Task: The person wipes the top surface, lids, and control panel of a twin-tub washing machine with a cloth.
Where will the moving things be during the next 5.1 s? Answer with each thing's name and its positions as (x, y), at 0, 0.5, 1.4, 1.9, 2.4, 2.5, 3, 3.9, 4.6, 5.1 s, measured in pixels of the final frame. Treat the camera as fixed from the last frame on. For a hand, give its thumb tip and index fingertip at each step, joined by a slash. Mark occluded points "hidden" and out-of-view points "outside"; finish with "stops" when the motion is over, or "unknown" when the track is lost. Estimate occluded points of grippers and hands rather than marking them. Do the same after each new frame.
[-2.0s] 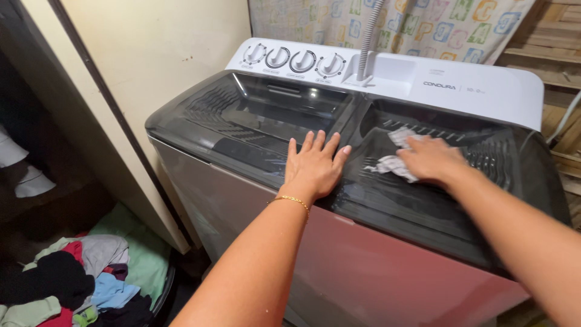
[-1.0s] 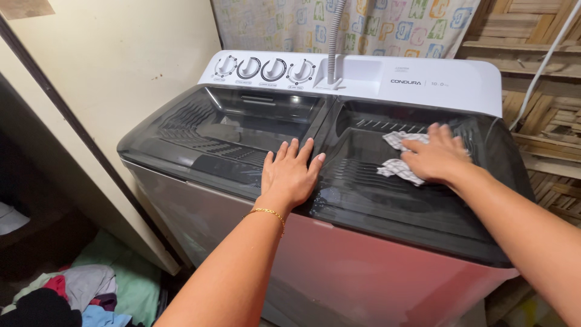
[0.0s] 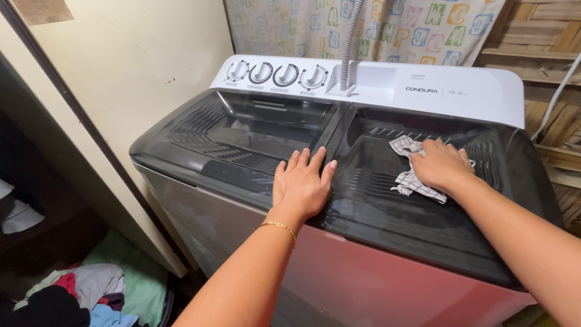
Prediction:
white checkered cloth: (420, 168) (360, 170) (414, 169) (376, 173) (421, 167) (421, 167) (382, 165) (407, 167) (332, 176) (290, 184)
left hand: (333, 164)/(320, 148) (336, 165)/(321, 148) (332, 164)/(318, 147) (331, 165)/(318, 148) (333, 164)/(320, 147) (333, 164)/(320, 148) (335, 164)/(320, 149) (329, 161)/(317, 149) (312, 148)/(300, 139) (233, 140)/(232, 140)
right hand: (417, 154)/(427, 143) (346, 158)/(358, 146) (408, 158)/(420, 145) (367, 160)/(375, 145) (416, 153)/(428, 141) (417, 154)/(428, 143) (369, 154)/(378, 140) (397, 155)/(407, 141) (316, 158)/(317, 141) (262, 157)/(277, 168)

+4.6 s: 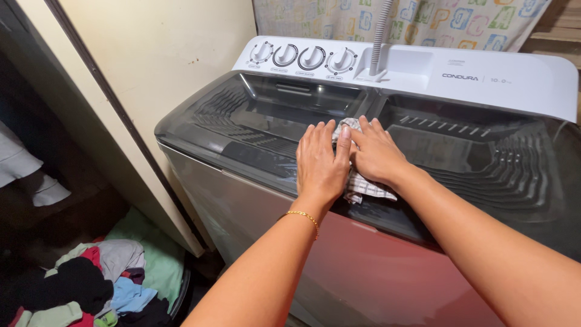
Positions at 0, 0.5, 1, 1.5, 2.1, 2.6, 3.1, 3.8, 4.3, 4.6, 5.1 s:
white checkered cloth: (360, 163) (313, 170) (302, 144) (271, 136) (311, 131) (284, 134) (295, 135) (267, 141) (260, 141) (213, 138) (212, 126)
left hand: (345, 133)/(329, 123) (258, 120)/(256, 121) (212, 124)/(209, 118) (204, 124)/(202, 114) (203, 124)/(201, 116) (203, 124)/(202, 116) (205, 123)/(202, 115) (203, 123)/(201, 116) (198, 120)/(199, 115) (187, 110)/(192, 110) (228, 123)/(229, 125)
right hand: (344, 144)/(345, 126) (287, 140)/(300, 152) (282, 133)/(282, 123) (246, 117)/(259, 114) (291, 122)/(298, 111) (259, 121)/(269, 115) (274, 125)/(281, 116) (240, 122)/(252, 121) (232, 119)/(248, 120) (204, 94)/(219, 100) (262, 123)/(275, 128)

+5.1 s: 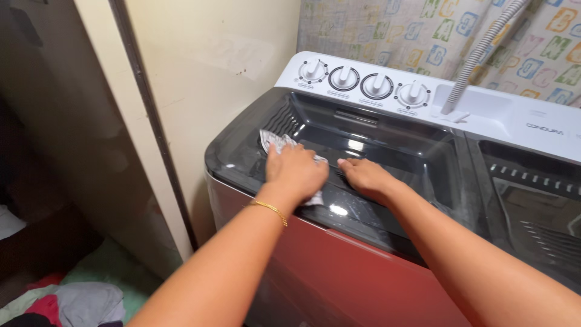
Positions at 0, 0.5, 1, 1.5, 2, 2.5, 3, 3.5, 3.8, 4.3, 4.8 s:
white checkered cloth: (290, 162) (240, 141) (250, 135) (246, 129) (310, 156) (256, 133) (279, 160) (264, 150) (296, 163) (365, 189) (450, 220)
left hand: (321, 162)/(308, 161) (264, 141)/(241, 119) (276, 141)/(272, 124) (261, 134)/(245, 108) (335, 166)/(337, 157) (280, 148)/(276, 125) (308, 162)/(300, 160) (289, 151)/(283, 149) (324, 160)/(312, 158) (399, 184)/(376, 184) (496, 220)/(461, 217)
right hand: (342, 161)/(345, 164) (338, 165)/(346, 164) (336, 166)/(345, 164) (336, 164)/(341, 165) (343, 160)/(348, 163) (344, 164)/(351, 164) (339, 168)/(350, 166) (339, 169)/(348, 167) (346, 171)/(350, 168) (409, 182)/(401, 180) (473, 191)/(461, 175)

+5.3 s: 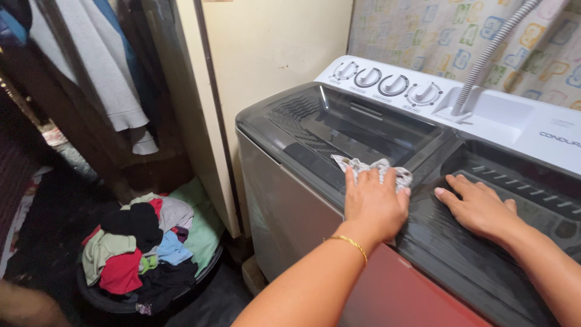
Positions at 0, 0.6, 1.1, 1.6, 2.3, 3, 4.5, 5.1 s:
white checkered cloth: (372, 180) (423, 191) (407, 186) (501, 230) (451, 196) (432, 176) (445, 162) (452, 190)
left hand: (407, 191)/(393, 171) (452, 217)/(444, 196) (438, 193)/(420, 167) (572, 260)/(536, 235) (506, 214)/(472, 196) (450, 185)/(433, 163) (473, 187)/(469, 160) (485, 213)/(480, 197)
right hand: (440, 192)/(452, 177) (461, 187)/(460, 181) (546, 227)/(558, 215) (562, 218)/(557, 220) (558, 225)/(566, 222) (566, 225)/(569, 222) (538, 224)/(566, 206) (532, 221)/(556, 210)

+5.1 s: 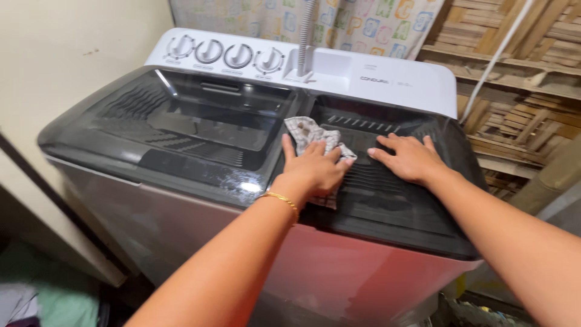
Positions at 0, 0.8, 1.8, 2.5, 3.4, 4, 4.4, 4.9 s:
white checkered cloth: (318, 151) (327, 124) (332, 109) (326, 101) (343, 113) (391, 132) (341, 129) (363, 148)
left hand: (345, 161)/(338, 149) (362, 135)/(341, 123) (361, 116)/(337, 102) (354, 112)/(336, 91) (368, 124)/(350, 108) (413, 146)/(398, 131) (362, 142)/(347, 128) (380, 161)/(369, 149)
right hand: (371, 153)/(380, 138) (383, 151)/(385, 136) (414, 125)/(426, 102) (413, 128)/(425, 104) (420, 124)/(425, 105) (416, 122)/(421, 106) (415, 122)/(419, 107) (398, 129)/(407, 109)

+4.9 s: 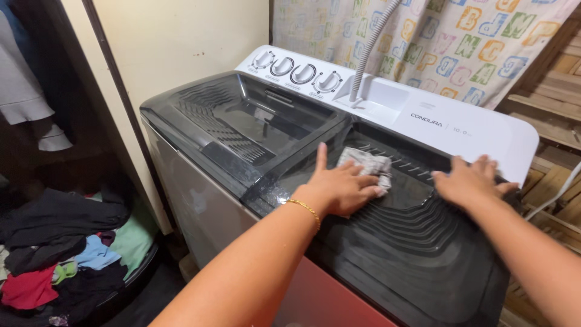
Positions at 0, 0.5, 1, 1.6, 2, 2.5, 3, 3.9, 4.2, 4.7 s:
white checkered cloth: (363, 174) (261, 147) (261, 148) (211, 127) (246, 143) (219, 134) (228, 151) (225, 145) (253, 165) (305, 200)
left hand: (374, 192)/(375, 179) (276, 144)/(273, 137) (271, 150)/(264, 148) (220, 132)/(211, 115) (256, 144)/(260, 127) (216, 130)/(220, 121) (207, 123)/(222, 112) (239, 135)/(237, 144) (255, 147)/(261, 134) (277, 140)/(279, 129)
right hand: (434, 173)/(456, 155) (381, 175)/(392, 163) (342, 167)/(359, 159) (311, 164)/(330, 149) (313, 166)/(333, 157) (309, 162)/(326, 159) (308, 163)/(321, 167) (305, 159)/(320, 175) (317, 158)/(327, 172) (327, 142)/(338, 141)

